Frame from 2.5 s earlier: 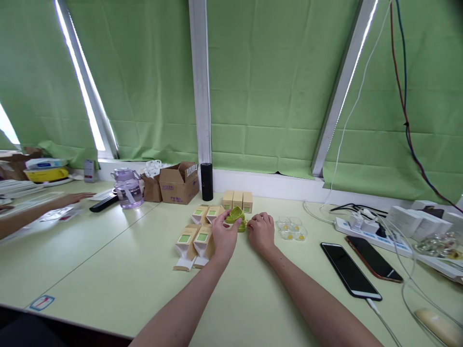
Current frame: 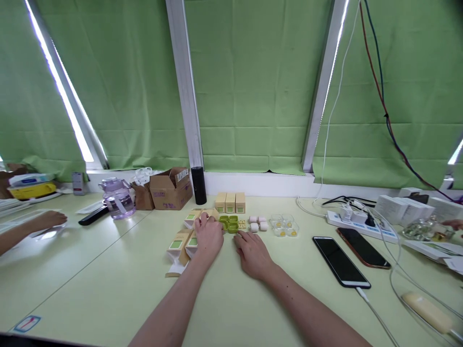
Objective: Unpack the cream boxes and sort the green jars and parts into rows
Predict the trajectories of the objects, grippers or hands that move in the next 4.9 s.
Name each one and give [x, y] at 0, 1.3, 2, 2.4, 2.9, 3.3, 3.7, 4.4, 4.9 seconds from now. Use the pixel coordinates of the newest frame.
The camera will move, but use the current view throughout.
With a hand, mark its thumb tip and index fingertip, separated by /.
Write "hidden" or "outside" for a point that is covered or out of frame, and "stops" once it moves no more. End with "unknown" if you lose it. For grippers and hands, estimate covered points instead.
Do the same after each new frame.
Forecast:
cream carton with green label: [240, 203] [240, 203] [240, 203] [240, 203] [240, 203] [240, 203] [241, 204] [246, 197] [250, 242]
left hand: [219, 229]/[221, 234] [215, 231]/[220, 230] [217, 235]/[221, 237] [217, 235]/[223, 237] [228, 221]/[229, 219] [235, 211]/[237, 198] [236, 209]/[239, 203] [244, 199]/[244, 190] [246, 244]/[251, 232]
right hand: [242, 250]/[235, 241] [239, 250]/[234, 237] [242, 250]/[236, 247] [243, 250]/[238, 248] [256, 257]/[247, 249] [257, 258]/[250, 255] [257, 258]/[251, 255] [266, 246]/[260, 241] [271, 248]/[264, 239]

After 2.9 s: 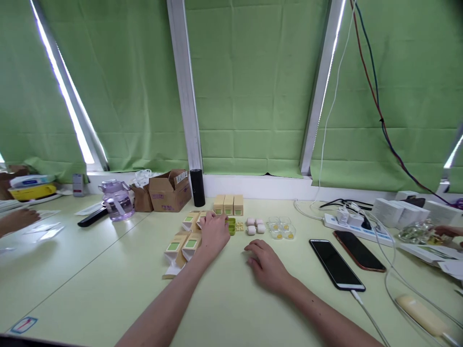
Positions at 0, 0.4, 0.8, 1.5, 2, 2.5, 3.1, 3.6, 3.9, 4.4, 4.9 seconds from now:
cream carton with green label: [238, 206] [238, 206] [240, 207] [244, 199] [247, 245] [247, 244] [247, 244] [249, 245] [248, 245] [250, 241] [251, 238]
left hand: [225, 223]/[227, 222] [233, 213]/[236, 200] [235, 212]/[237, 206] [241, 201]/[242, 193] [243, 247]/[248, 234] [231, 249]/[239, 231] [233, 244]/[238, 243] [238, 248]/[240, 232] [243, 253]/[242, 231] [250, 253]/[246, 236] [246, 246]/[249, 238]
right hand: [253, 260]/[244, 252] [254, 261]/[247, 258] [254, 261]/[248, 258] [263, 249]/[257, 244] [268, 251]/[261, 241] [262, 252]/[261, 253] [265, 250]/[259, 252] [266, 249]/[259, 241] [265, 248]/[260, 240] [264, 242]/[264, 235] [258, 251]/[262, 232]

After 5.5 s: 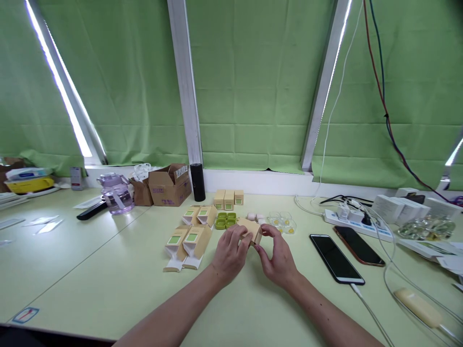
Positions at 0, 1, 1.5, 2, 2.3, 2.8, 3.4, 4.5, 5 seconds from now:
left hand: [244, 240]/[253, 236] [245, 246]/[249, 230] [249, 249]/[247, 231] [249, 248]/[248, 235] [249, 248]/[250, 231] [248, 247]/[247, 223] [250, 250]/[247, 225] [247, 248]/[256, 226] [245, 247]/[255, 225]
right hand: [260, 245]/[263, 229] [267, 237]/[268, 226] [273, 233]/[268, 224] [273, 237]/[258, 226] [273, 235]/[261, 222] [267, 238]/[256, 225] [266, 234]/[260, 229] [260, 241]/[258, 240] [262, 237]/[263, 242]

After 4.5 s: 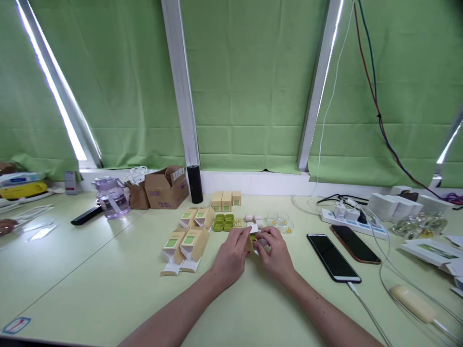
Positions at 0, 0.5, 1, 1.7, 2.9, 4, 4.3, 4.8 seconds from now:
cream carton with green label: [251, 240] [250, 240] [247, 238] [236, 224] [236, 220] [259, 224] [256, 225] [255, 226]
clear jar with green lid: [255, 242] [255, 238] [258, 236] [271, 230] [261, 245] stops
left hand: [245, 250]/[253, 227] [243, 249]/[253, 226] [241, 247]/[249, 224] [237, 234]/[229, 212] [232, 225]/[235, 221] [250, 242]/[248, 224] stops
right hand: [258, 242]/[256, 242] [260, 238]/[261, 243] [266, 230]/[266, 235] [277, 223]/[276, 226] [262, 235]/[261, 236] [264, 229]/[261, 230] [261, 230]/[261, 229] [260, 231]/[259, 229]

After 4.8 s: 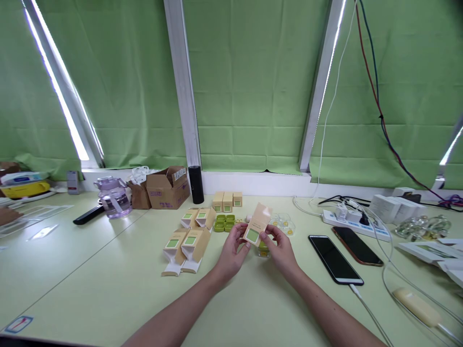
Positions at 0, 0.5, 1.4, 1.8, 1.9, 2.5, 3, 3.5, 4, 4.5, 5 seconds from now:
cream carton with green label: [256, 227] [255, 229] [258, 226] [258, 226] [257, 228] [256, 234] [253, 231] [253, 234] [253, 232] [252, 229] [255, 239]
left hand: [252, 241]/[249, 227] [253, 242]/[247, 228] [251, 242]/[248, 230] [245, 238]/[248, 230] [246, 238]/[247, 231] [254, 242]/[249, 229] [250, 235]/[244, 231] [248, 235]/[249, 229] [248, 235]/[249, 229] [239, 234]/[239, 233] [237, 239]/[241, 238]
right hand: [261, 232]/[260, 230] [259, 235]/[259, 234] [263, 230]/[260, 231] [265, 229]/[261, 231] [263, 231]/[260, 231] [261, 231]/[262, 227] [260, 235]/[258, 237] [259, 237]/[258, 242] [260, 236]/[257, 238] [267, 233]/[265, 229] [267, 239]/[265, 230]

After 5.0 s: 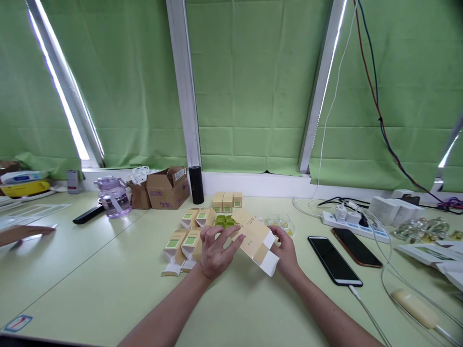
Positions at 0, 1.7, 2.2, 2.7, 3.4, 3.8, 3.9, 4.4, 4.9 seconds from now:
cream carton with green label: [255, 240] hidden [271, 203] [276, 205] stops
clear jar with green lid: [263, 249] [263, 249] [263, 249] [263, 249] [264, 244] [255, 237] [254, 233] [259, 232] [261, 231]
left hand: [237, 240]/[241, 239] [234, 222]/[232, 227] [237, 226]/[236, 230] [241, 236]/[241, 235] [263, 255]/[265, 237] [254, 240]/[251, 230] [254, 236]/[250, 228] [253, 233]/[252, 228] [252, 235]/[254, 227]

